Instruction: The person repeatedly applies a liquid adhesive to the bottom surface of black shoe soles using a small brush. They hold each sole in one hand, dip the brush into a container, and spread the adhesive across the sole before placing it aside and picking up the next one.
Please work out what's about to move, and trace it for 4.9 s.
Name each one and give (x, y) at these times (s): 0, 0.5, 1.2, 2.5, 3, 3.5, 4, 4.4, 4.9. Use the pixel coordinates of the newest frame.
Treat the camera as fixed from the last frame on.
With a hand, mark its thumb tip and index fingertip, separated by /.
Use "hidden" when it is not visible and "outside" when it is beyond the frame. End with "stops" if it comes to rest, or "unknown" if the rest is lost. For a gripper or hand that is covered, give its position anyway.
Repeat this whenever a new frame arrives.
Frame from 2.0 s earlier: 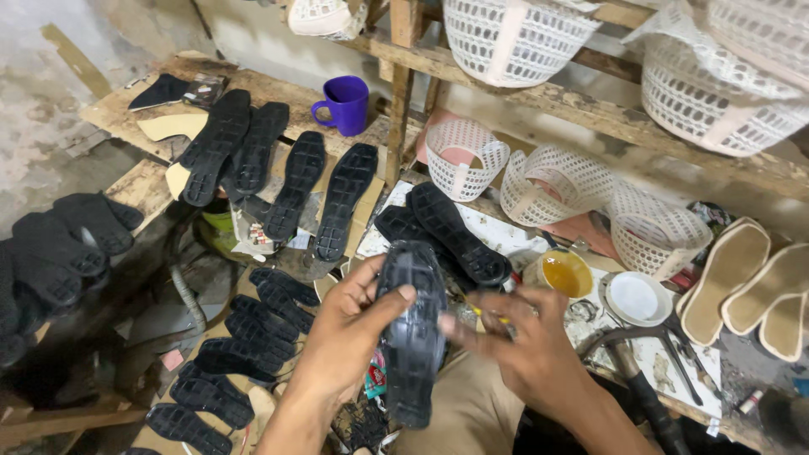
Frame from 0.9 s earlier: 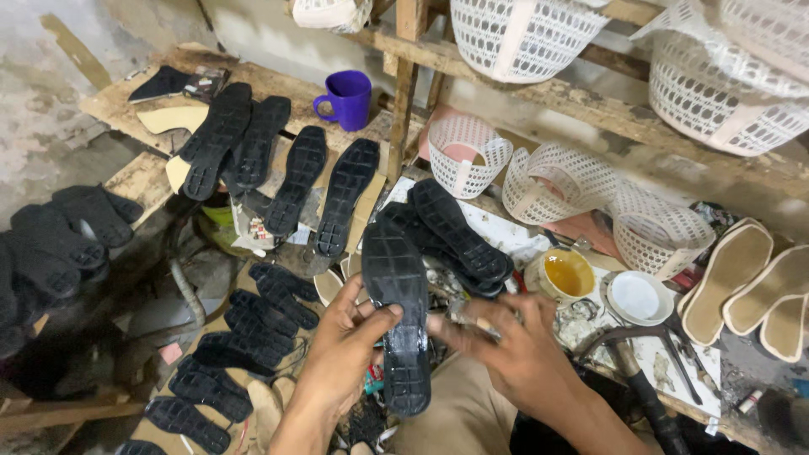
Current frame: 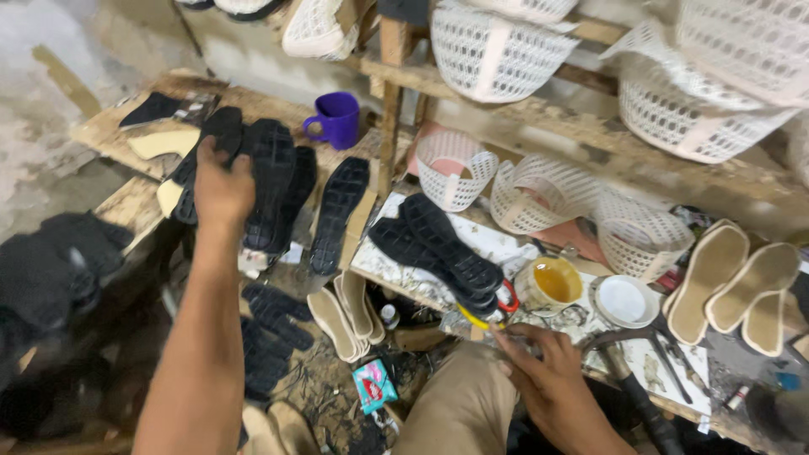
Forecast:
black shoe sole: (447, 244) (440, 240) (424, 302) (441, 332) (385, 296) (408, 269) (413, 375) (401, 356) (411, 342)
left hand: (247, 154)/(216, 135) (399, 322)/(395, 296) (425, 320)/(426, 312) (439, 333)/(443, 299) (422, 321)/(368, 279) (419, 336)/(398, 270) (421, 339)/(415, 287) (395, 323)/(389, 283) (411, 333)/(402, 292)
right hand: (505, 374)/(494, 331) (459, 286)/(464, 233) (541, 297)/(547, 287) (494, 353)/(467, 335) (473, 384)/(446, 369) (486, 370)/(465, 332) (483, 325)/(441, 301) (467, 373)/(433, 361) (485, 338)/(442, 305)

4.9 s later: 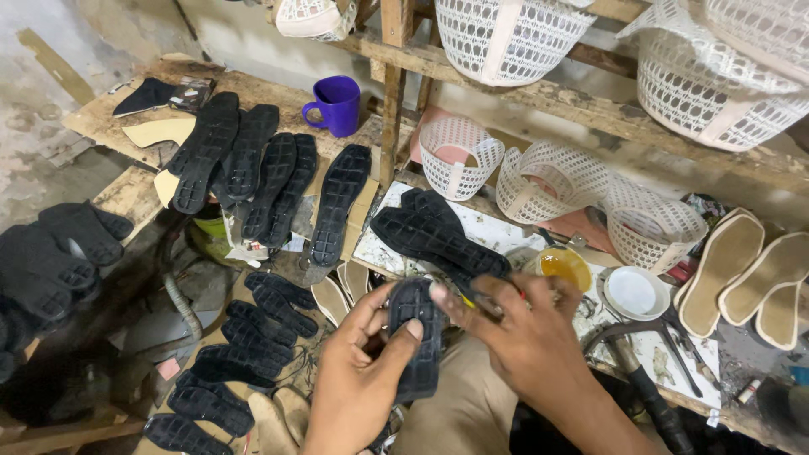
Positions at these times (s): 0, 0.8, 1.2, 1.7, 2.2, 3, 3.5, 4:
black shoe sole: (415, 339) (388, 334) (420, 351) (436, 352) (418, 332) (375, 305) (345, 294) (357, 268)
left hand: (414, 329)/(405, 286) (388, 334)/(378, 301) (418, 361)/(415, 317) (434, 373)/(435, 319) (427, 357)/(411, 286) (399, 327)/(362, 270) (391, 314)/(339, 284) (331, 286)/(285, 242)
right hand: (490, 332)/(446, 300) (516, 302)/(528, 251) (567, 272)/(571, 266) (484, 334)/(453, 307) (490, 341)/(453, 319) (470, 350)/(440, 329) (456, 376)/(426, 349) (480, 327)/(451, 291)

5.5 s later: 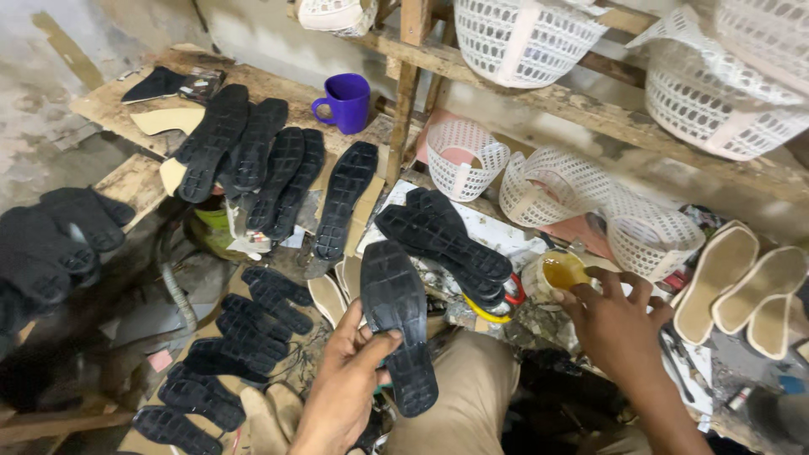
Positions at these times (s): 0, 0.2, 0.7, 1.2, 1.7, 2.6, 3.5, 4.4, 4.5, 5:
black shoe sole: (399, 322) (424, 324) (427, 327) (411, 332) (324, 336) (313, 190) stops
black shoe sole: (456, 235) (456, 235) (456, 235) (456, 235) (456, 235) (454, 236) (418, 322) (442, 325) (437, 331) (406, 303)
left hand: (394, 334)/(375, 294) (416, 339)/(410, 292) (419, 332)/(413, 281) (397, 333)/(382, 284) (311, 327)/(305, 307) (344, 233)/(327, 209) (413, 324)/(417, 311) (434, 324)/(446, 303) (429, 322)/(443, 303) (411, 309)/(401, 278)
right hand: (564, 302)/(574, 290) (531, 300)/(528, 271) (489, 362)/(454, 352) (477, 373)/(446, 365) (473, 304)/(472, 254) (468, 291)/(477, 246) (545, 303)/(554, 268) (491, 349)/(467, 316) (497, 349)/(469, 334) (498, 362)/(471, 342)

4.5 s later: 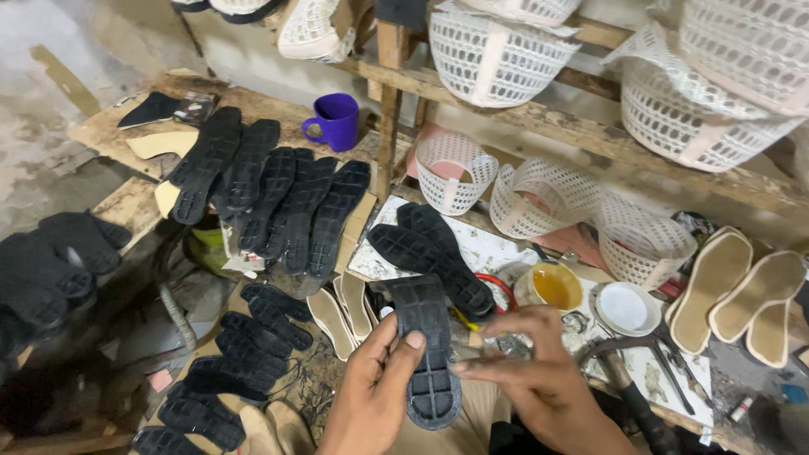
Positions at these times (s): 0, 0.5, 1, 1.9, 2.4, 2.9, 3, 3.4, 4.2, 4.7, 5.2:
black shoe sole: (426, 349) (394, 322) (361, 311) (374, 347) (378, 373) (382, 350) (373, 355) (411, 366) (423, 358) (408, 342) (385, 335)
left hand: (419, 339)/(433, 319) (399, 328)/(390, 296) (403, 335)/(344, 288) (373, 343)/(349, 290) (373, 341)/(364, 303) (388, 361)/(381, 323) (378, 364)/(369, 327) (412, 380)/(411, 333) (423, 359)/(425, 321) (418, 369)/(414, 315) (397, 354)/(382, 301)
right hand: (487, 365)/(456, 351) (489, 378)/(459, 359) (471, 388)/(443, 360) (453, 344)/(419, 317) (444, 380)/(413, 374) (484, 330)/(493, 273) (530, 301)/(543, 274) (561, 293)/(572, 277) (475, 402)/(454, 352) (475, 371)/(445, 361) (477, 369)/(448, 354)

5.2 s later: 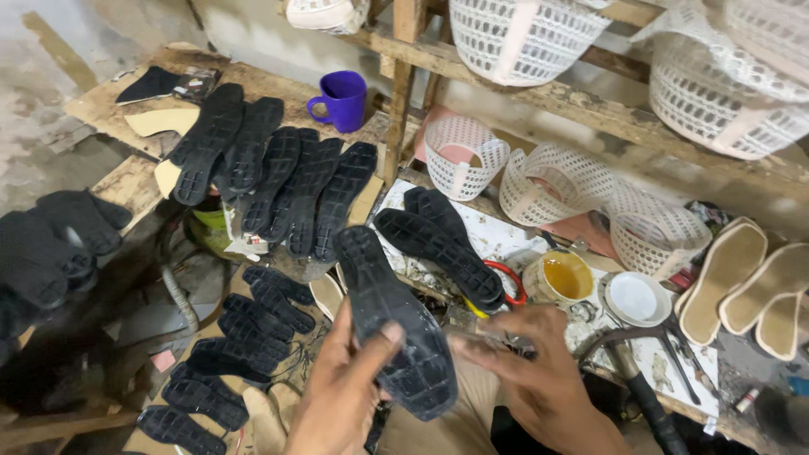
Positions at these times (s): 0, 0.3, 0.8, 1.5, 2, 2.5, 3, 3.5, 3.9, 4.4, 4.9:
black shoe sole: (394, 322) (376, 316) (369, 312) (348, 294) (377, 304) (425, 360) (396, 330) (392, 336) (319, 334) (291, 315) (156, 105)
left hand: (406, 342)/(391, 287) (398, 336)/(373, 280) (404, 335)/(364, 281) (402, 318)/(331, 282) (387, 307)/(375, 270) (425, 337)/(429, 298) (382, 293)/(374, 262) (397, 336)/(382, 308) (316, 322)/(313, 308) (285, 307)/(262, 281) (128, 95)/(102, 90)
right hand: (487, 358)/(459, 343) (487, 374)/(451, 361) (475, 388)/(459, 360) (452, 392)/(423, 373) (559, 298)/(570, 293) (486, 342)/(450, 323) (467, 372)/(451, 337) (450, 341)/(421, 299) (491, 344)/(463, 313) (513, 348)/(519, 304) (522, 379)/(527, 341)

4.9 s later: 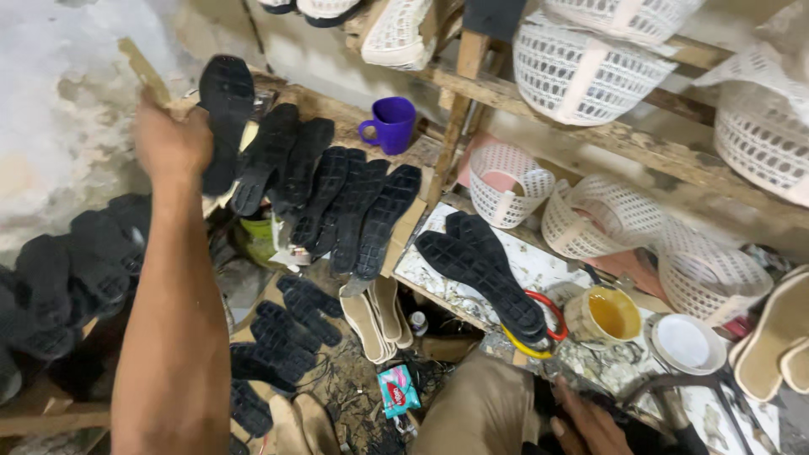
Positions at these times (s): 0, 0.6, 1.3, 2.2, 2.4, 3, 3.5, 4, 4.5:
black shoe sole: (222, 123) (236, 139) stops
black shoe sole: (480, 281) (470, 273) (465, 367) (519, 372) (543, 366) (503, 348) (436, 310) (409, 306) (429, 326)
left hand: (202, 114)/(180, 109) (368, 365)/(362, 345) (462, 357)/(462, 341) (503, 358)/(499, 328) (526, 354)/(523, 326) (497, 348)/(482, 303) (460, 335)/(399, 296) (458, 339)/(386, 300) (431, 323)/(390, 272)
right hand: (554, 417)/(562, 376) (500, 331)/(509, 281) (581, 348)/(597, 306) (618, 363)/(597, 336) (584, 403)/(569, 360) (556, 391)/(528, 368) (532, 391)/(507, 366) (513, 403)/(488, 367) (537, 369)/(510, 325)

